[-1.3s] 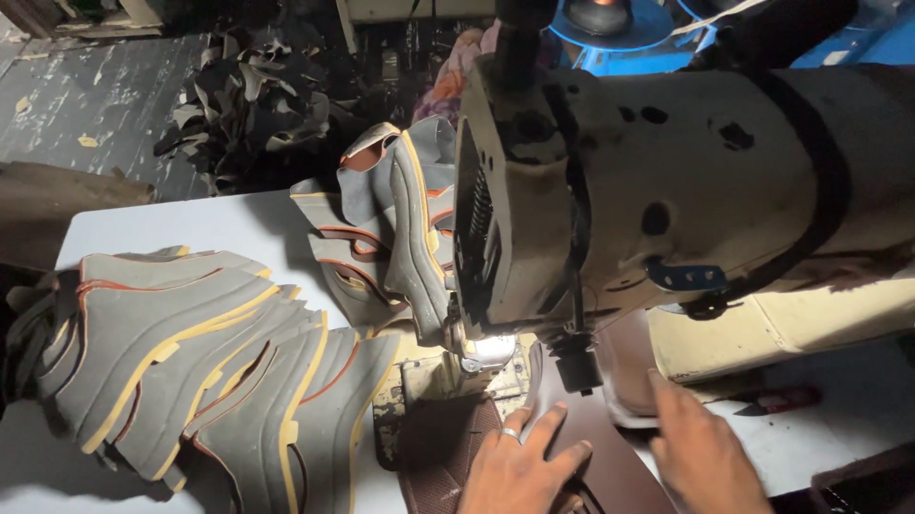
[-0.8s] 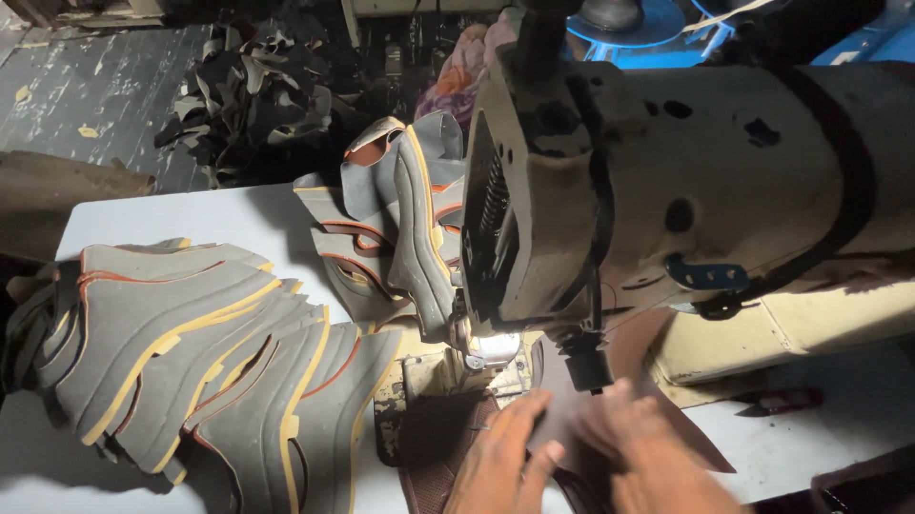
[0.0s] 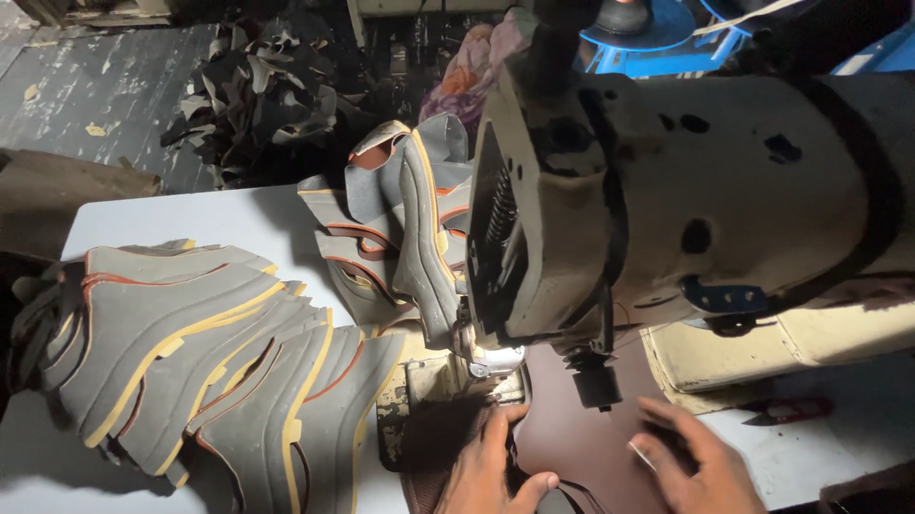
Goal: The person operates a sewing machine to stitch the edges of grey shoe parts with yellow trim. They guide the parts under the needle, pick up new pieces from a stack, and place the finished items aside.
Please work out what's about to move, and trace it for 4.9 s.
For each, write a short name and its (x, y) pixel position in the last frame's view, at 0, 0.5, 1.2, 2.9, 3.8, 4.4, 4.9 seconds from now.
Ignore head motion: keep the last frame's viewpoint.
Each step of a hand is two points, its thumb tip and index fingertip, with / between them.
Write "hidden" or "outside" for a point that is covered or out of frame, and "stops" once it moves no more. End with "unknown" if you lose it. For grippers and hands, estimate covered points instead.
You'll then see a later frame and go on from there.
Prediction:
maroon leather pieces: (583, 431) (580, 438) (561, 433) (509, 426) stops
grey shoe part with yellow trim: hidden hidden hidden (444, 435) (445, 490) (436, 451) (439, 417)
left hand: (549, 478)/(522, 406) (545, 480)/(522, 411) (534, 434)/(515, 376) (420, 460)/(440, 433) (436, 450)/(438, 427) (436, 386)/(446, 368) (416, 388)/(433, 355)
right hand: (623, 456)/(643, 400) (685, 413)/(689, 407) (586, 472)/(610, 416) (511, 475)/(493, 445) unknown

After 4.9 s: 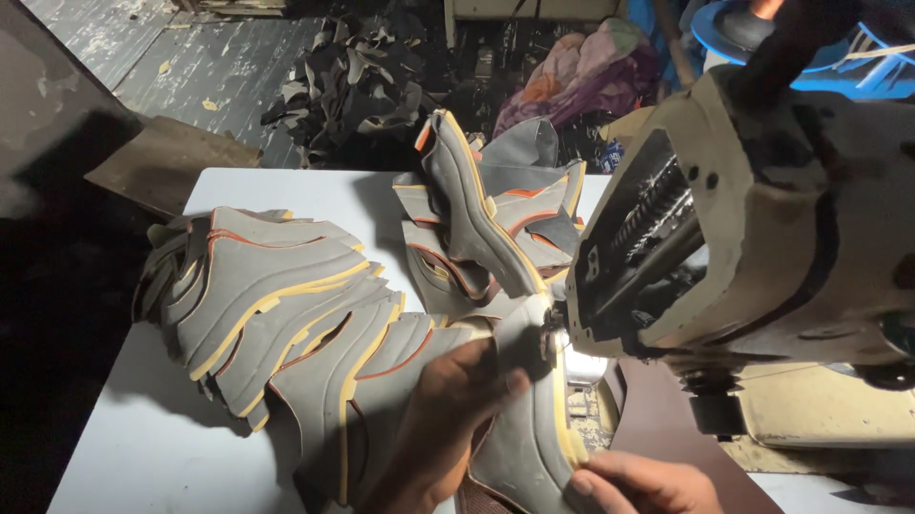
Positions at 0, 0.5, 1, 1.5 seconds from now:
grey shoe part with yellow trim: (526, 411) (524, 346) (519, 304) (506, 273)
left hand: (523, 378)/(534, 348) (517, 384)/(517, 346) (523, 394)/(523, 374) (531, 319)/(531, 298)
right hand: (584, 479)/(581, 464) (583, 419)/(569, 400) (556, 442)/(548, 434) (581, 405)/(565, 397)

